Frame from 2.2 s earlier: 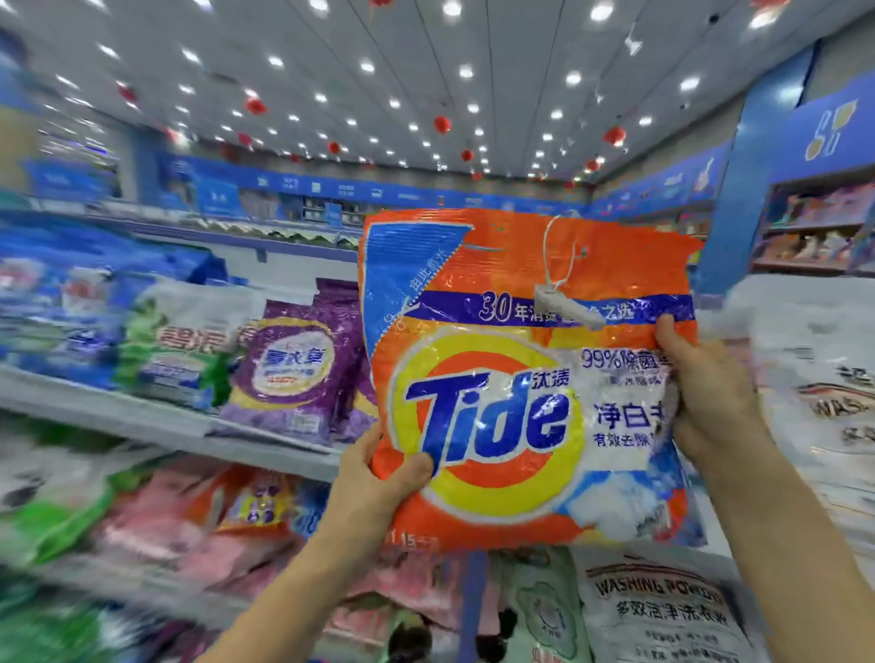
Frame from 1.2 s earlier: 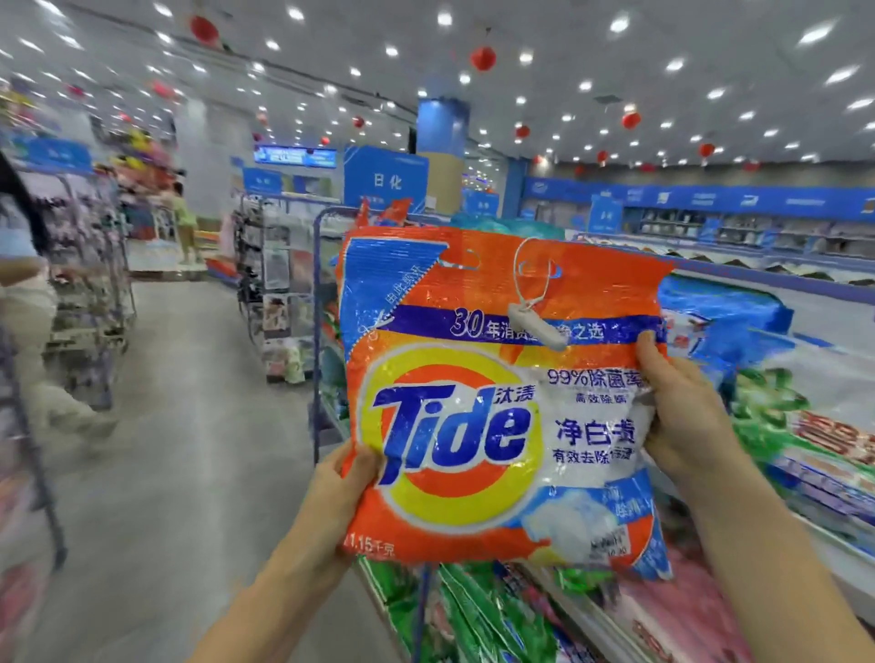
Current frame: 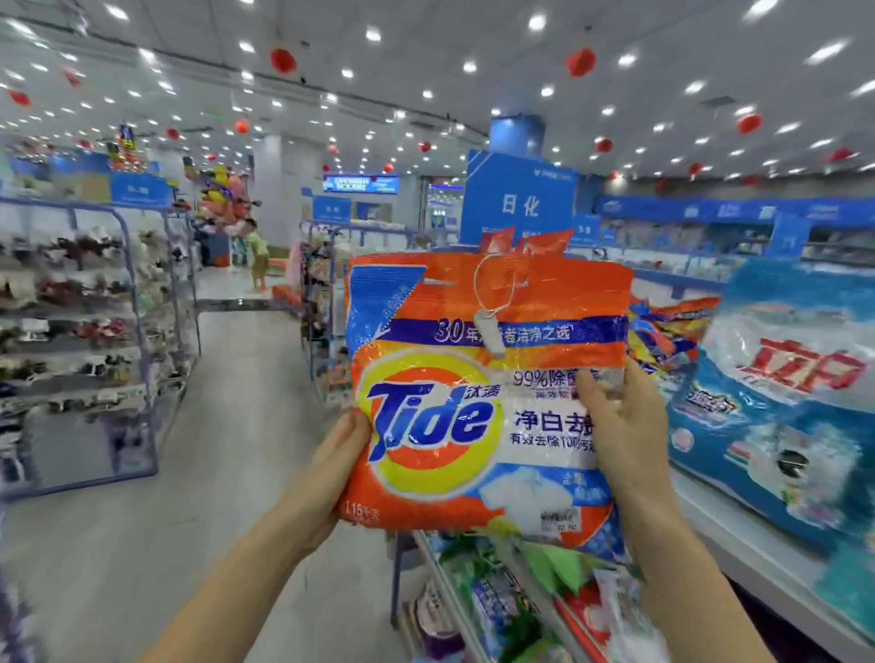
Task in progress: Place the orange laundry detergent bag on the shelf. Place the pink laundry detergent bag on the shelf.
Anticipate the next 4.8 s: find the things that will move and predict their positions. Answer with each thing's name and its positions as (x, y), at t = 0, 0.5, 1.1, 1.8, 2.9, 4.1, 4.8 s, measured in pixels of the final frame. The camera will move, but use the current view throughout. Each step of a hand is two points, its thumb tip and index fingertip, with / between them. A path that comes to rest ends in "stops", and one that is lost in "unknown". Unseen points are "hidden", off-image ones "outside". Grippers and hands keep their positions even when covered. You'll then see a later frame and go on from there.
orange Tide bag with white tag: (485, 396) (602, 329) (651, 340) (613, 342) (608, 339) (597, 355) (597, 355)
left hand: (366, 410)/(390, 409) (526, 301)/(541, 332) (613, 320)/(622, 342) (591, 317)/(595, 332) (606, 391)/(627, 345) (527, 468)/(537, 443) (530, 470)/(541, 455)
right hand: (578, 362)/(574, 355) (676, 305)/(667, 308) (731, 333)/(725, 332) (695, 345)/(690, 354) (625, 372)/(664, 348) (557, 524)/(575, 480) (586, 499)/(601, 475)

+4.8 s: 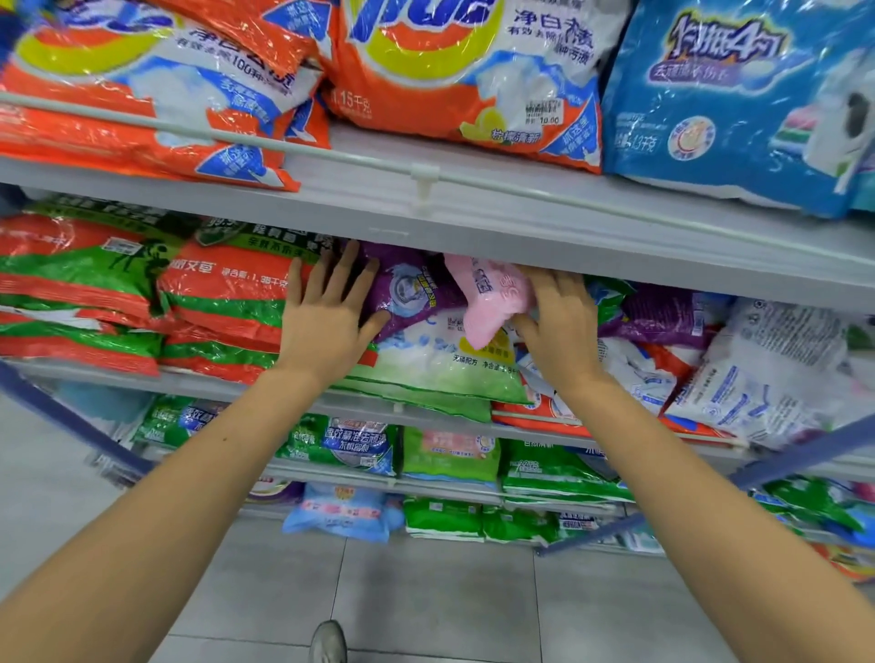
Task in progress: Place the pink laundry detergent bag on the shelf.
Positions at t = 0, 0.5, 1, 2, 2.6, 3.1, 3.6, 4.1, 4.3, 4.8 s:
pink OMO detergent bag: (489, 294) (550, 377) (819, 442) hidden hidden hidden outside outside outside outside
left hand: (385, 313)/(365, 274) (473, 363)/(445, 298) (625, 314)/(609, 299) outside unknown
right hand: (513, 306)/(518, 261) (643, 360)/(629, 333) outside unknown

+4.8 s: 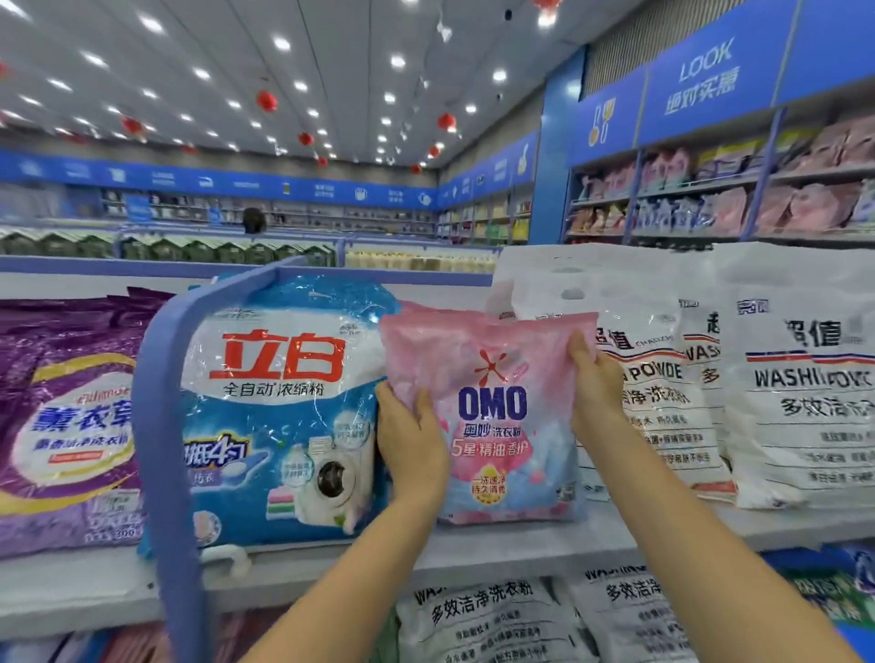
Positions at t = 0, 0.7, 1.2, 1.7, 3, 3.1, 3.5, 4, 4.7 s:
pink OMO detergent bag: (492, 414) (471, 420) (471, 421) (478, 415) (485, 421) (482, 415) (471, 417) (468, 398) (468, 398)
left hand: (424, 381)/(404, 372) (501, 472)/(481, 421) (516, 510)/(498, 450) (509, 520)/(487, 472) (520, 546)/(509, 481) (517, 522)/(507, 475) (512, 526)/(509, 459) (359, 550)/(360, 490) outside
right hand: (574, 330)/(569, 361) (532, 344)/(521, 357) (422, 364)/(435, 312) (420, 324)/(441, 348) (429, 327)/(460, 345) (423, 329)/(452, 346) (429, 331)/(441, 312) (464, 492)/(474, 426) outside

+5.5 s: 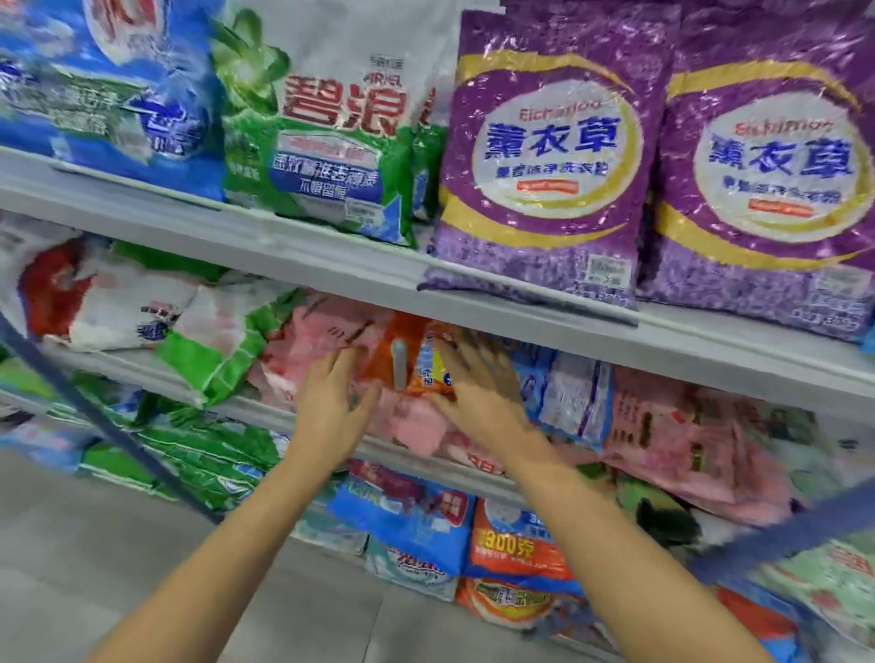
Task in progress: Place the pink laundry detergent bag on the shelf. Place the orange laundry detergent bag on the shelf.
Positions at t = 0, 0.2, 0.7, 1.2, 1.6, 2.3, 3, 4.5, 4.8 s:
orange and blue Tide bag: (414, 355) (414, 357) (464, 367) (515, 454) (489, 548) outside outside outside outside
left hand: (378, 382)/(359, 365) (361, 371)/(348, 358) (377, 386)/(352, 365) (440, 441)/(359, 348) (404, 577)/(389, 499) outside outside outside outside
right hand: (426, 386)/(438, 329) (425, 379)/(435, 325) (477, 388)/(479, 356) (623, 417)/(587, 445) (631, 439)/(595, 456) outside outside outside outside

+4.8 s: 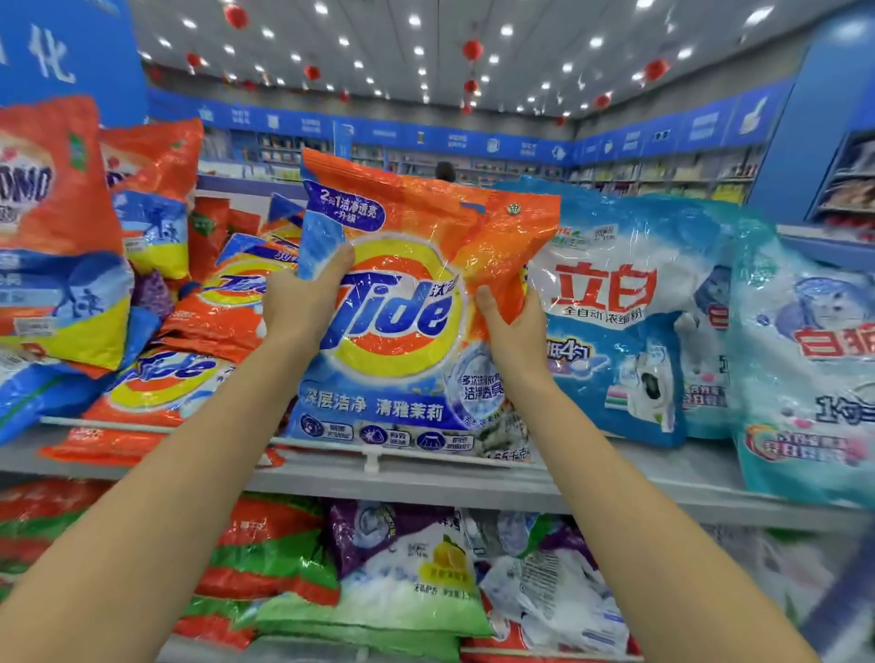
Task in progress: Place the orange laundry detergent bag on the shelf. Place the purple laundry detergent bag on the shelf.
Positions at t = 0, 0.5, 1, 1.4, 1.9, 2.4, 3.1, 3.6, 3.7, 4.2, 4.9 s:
purple lavender detergent bag: (376, 530) (376, 530) (376, 530) (376, 530) (376, 530) (349, 558) outside outside outside outside outside
left hand: (355, 235)/(328, 277) (367, 314)/(313, 268) (337, 373)/(302, 316) (271, 540)/(255, 523) (283, 549)/(263, 509) (301, 562)/(270, 492) (487, 655)/outside outside outside outside outside
right hand: (477, 282)/(505, 274) (474, 340)/(521, 297) (496, 398)/(514, 355) (383, 549)/(394, 527) (350, 506)/(371, 482) (374, 547)/(355, 528) outside/(535, 614) outside outside outside outside

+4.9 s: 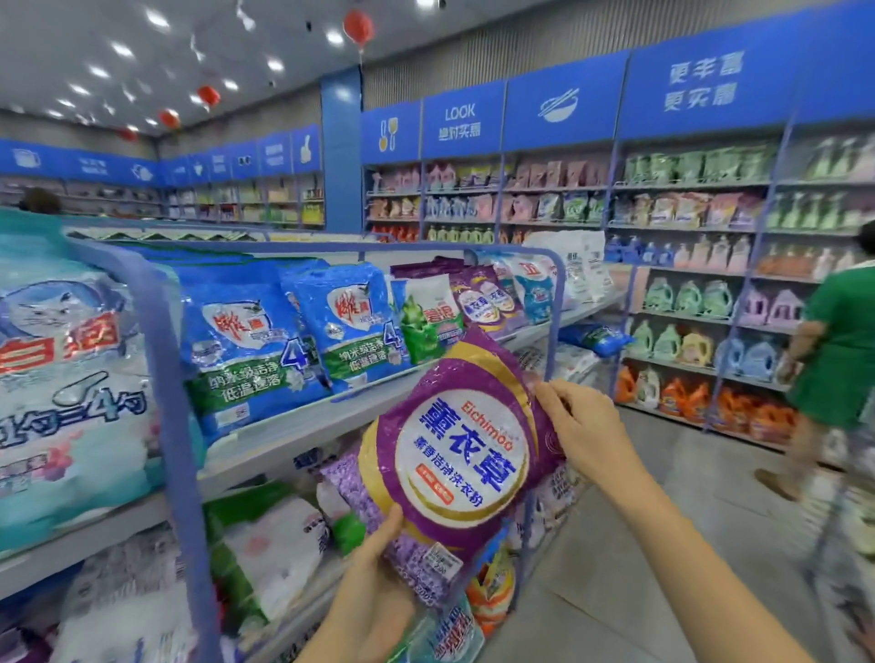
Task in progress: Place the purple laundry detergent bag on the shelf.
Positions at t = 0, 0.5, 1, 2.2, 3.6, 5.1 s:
purple lavender detergent bag: (454, 458) (561, 374) (539, 332) (528, 282) (509, 300) hidden
left hand: (433, 531)/(442, 493) (573, 391)/(550, 388) (550, 346)/(541, 340) (548, 317)/(548, 327) (526, 309)/(506, 299) unknown
right hand: (535, 377)/(541, 421) (600, 332)/(616, 351) (572, 309)/(573, 312) (533, 232)/(530, 237) (513, 307)/(500, 296) (430, 579)/(353, 660)

